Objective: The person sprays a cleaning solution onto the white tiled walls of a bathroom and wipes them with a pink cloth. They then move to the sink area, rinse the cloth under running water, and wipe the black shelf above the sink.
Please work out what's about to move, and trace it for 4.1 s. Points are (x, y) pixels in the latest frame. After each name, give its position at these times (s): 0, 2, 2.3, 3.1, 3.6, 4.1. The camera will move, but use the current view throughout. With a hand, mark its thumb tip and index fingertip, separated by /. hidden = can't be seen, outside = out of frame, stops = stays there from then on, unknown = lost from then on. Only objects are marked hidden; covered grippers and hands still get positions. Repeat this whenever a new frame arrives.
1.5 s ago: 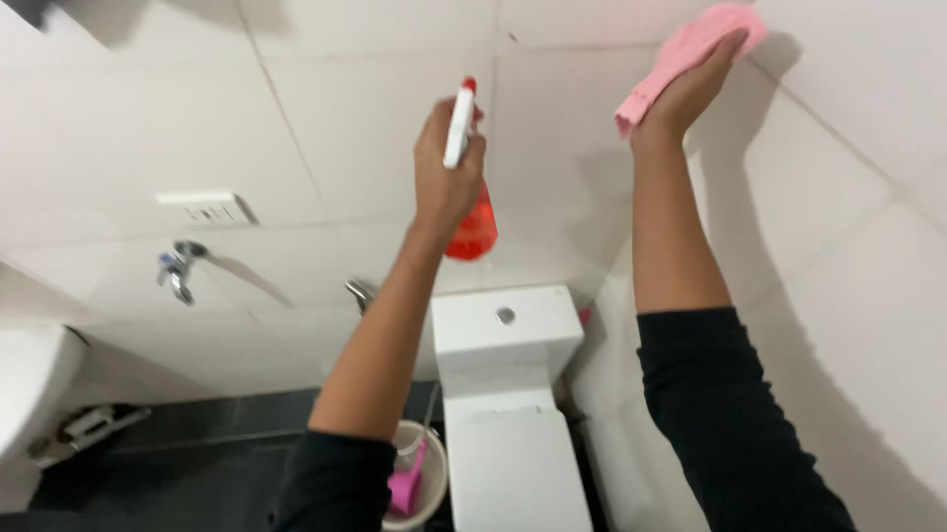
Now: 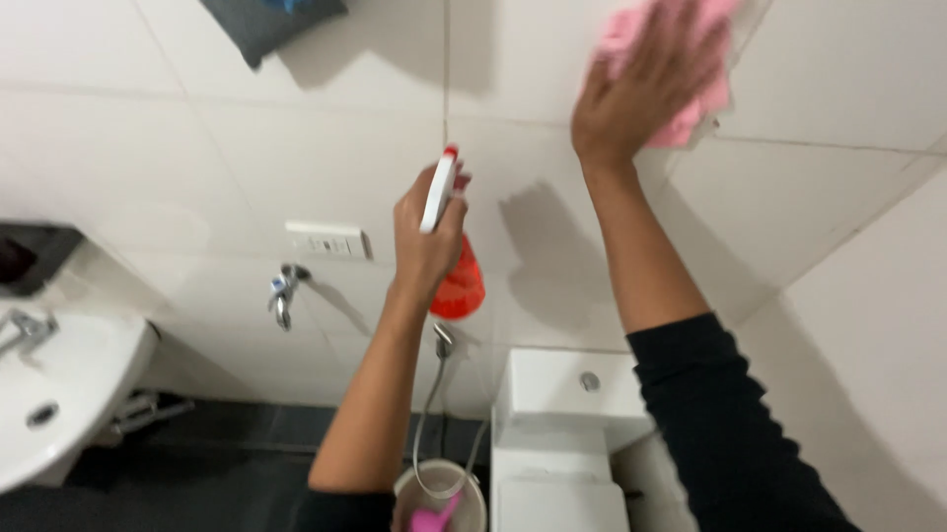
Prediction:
red spray bottle with white trigger head: (453, 254) (456, 205) (471, 208) (464, 205) (366, 210) (324, 178)
pink cleaning cloth: (666, 66) outside outside (666, 56) outside outside
left hand: (453, 199)/(453, 168) (458, 154)/(471, 132) (476, 158)/(488, 130) (474, 142)/(479, 142) (370, 156)/(379, 141) (325, 118)/(339, 84)
right hand: (605, 46)/outside outside outside (631, 34)/outside outside (449, 27)/outside

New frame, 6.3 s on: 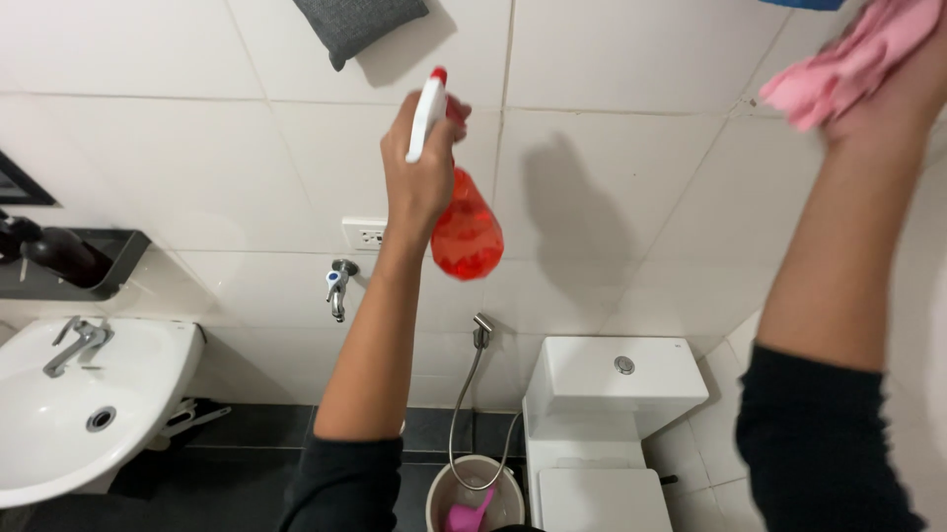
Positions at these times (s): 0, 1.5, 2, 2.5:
red spray bottle with white trigger head: (457, 195) (319, 118) (316, 113) (300, 129)
dark gray towel: (355, 25) outside outside (302, 493)
left hand: (447, 123)/(456, 100) (325, 33)/(336, 27) (308, 34)/(327, 30) (278, 61)/(301, 34)

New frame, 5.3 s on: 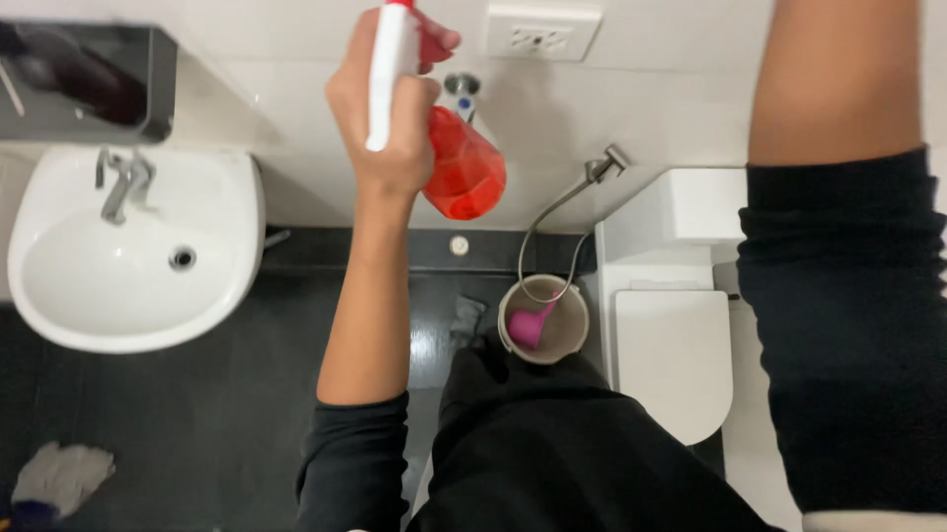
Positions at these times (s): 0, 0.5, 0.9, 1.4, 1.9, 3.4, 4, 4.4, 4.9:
red spray bottle with white trigger head: (444, 133) (389, 173) outside outside outside (482, 283) (215, 220) outside outside
pink cleaning cloth: hidden hidden hidden outside hidden (538, 262) (321, 232) (298, 173) (338, 48)
left hand: (420, 79)/(431, 28) (361, 122)/(358, 63) outside outside outside (469, 201)/(458, 175) (200, 182)/(174, 119) outside outside

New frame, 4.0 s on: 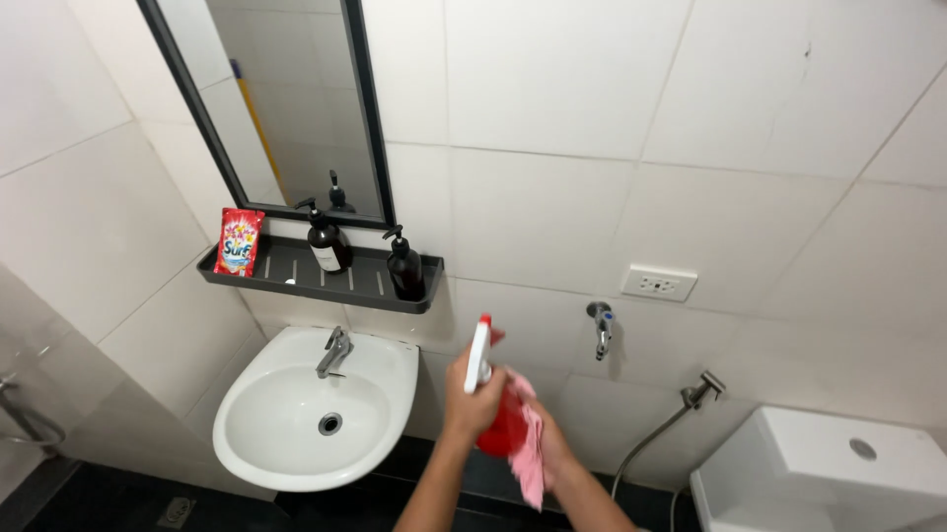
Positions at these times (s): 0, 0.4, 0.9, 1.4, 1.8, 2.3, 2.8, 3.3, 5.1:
red spray bottle with white trigger head: (496, 402) (494, 277) (550, 204) (528, 200) (519, 211) (508, 213) (504, 211) (494, 218) (512, 254)
pink cleaning cloth: (525, 440) (541, 386) (591, 319) (598, 109) (645, 18) (622, 2) outside outside hidden
left hand: (501, 374)/(499, 337) (509, 247)/(511, 214) (561, 169)/(559, 152) (537, 171)/(531, 159) (529, 186)/(531, 165) (516, 185)/(520, 160) (506, 186)/(509, 161) (496, 188)/(494, 166) (516, 228)/(516, 204)
right hand: (528, 395)/(507, 382) (551, 359)/(549, 344) (593, 296)/(593, 280) (568, 114)/(601, 75) outside (571, 2)/outside unknown

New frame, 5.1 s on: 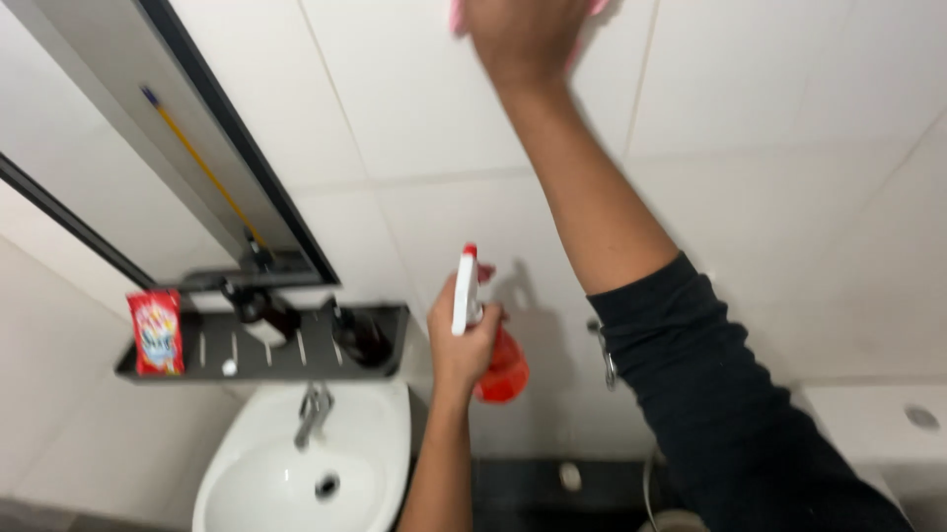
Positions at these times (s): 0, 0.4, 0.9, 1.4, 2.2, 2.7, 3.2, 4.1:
red spray bottle with white trigger head: (493, 343) (519, 418) (615, 475) outside outside outside outside outside
pink cleaning cloth: hidden (588, 345) (729, 506) outside outside outside outside outside
left hand: (492, 307)/(487, 272) (520, 381)/(522, 348) (631, 430)/(635, 403) outside/(860, 510) outside outside outside outside

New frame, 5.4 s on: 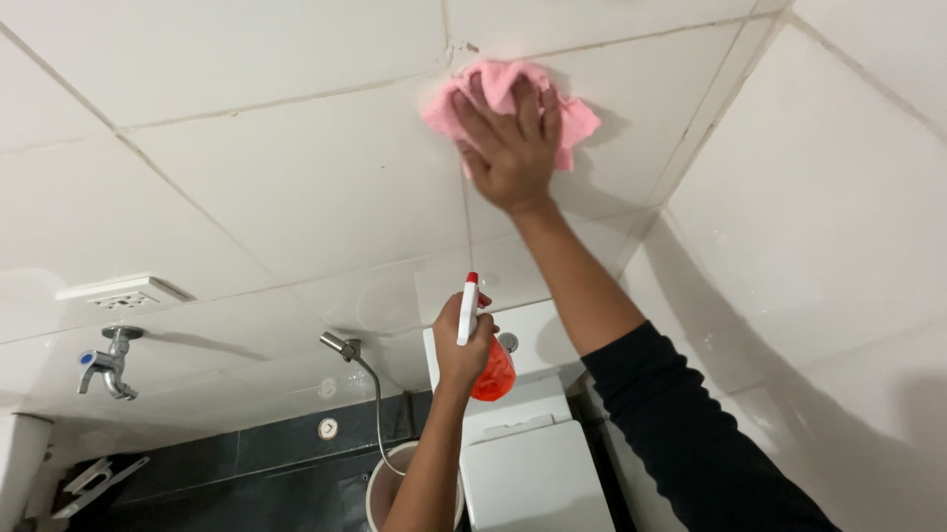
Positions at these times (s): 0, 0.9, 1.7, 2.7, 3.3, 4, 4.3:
red spray bottle with white trigger head: (487, 353) (482, 350) (481, 341) (469, 332) (479, 340) (472, 343) (486, 338)
pink cleaning cloth: (509, 115) (523, 123) (600, 105) (556, 159) (636, 87) (697, 85) (649, 130)
left hand: (482, 318)/(485, 306) (478, 314)/(482, 291) (468, 310)/(469, 280) (459, 302)/(457, 273) (471, 302)/(472, 273) (466, 302)/(468, 271) (481, 291)/(485, 262)
right hand: (484, 121)/(484, 86) (574, 112)/(623, 76) (563, 136)/(583, 104) (562, 161)/(585, 136) (616, 59)/(671, 17) (580, 122)/(614, 66) (520, 170)/(552, 120)

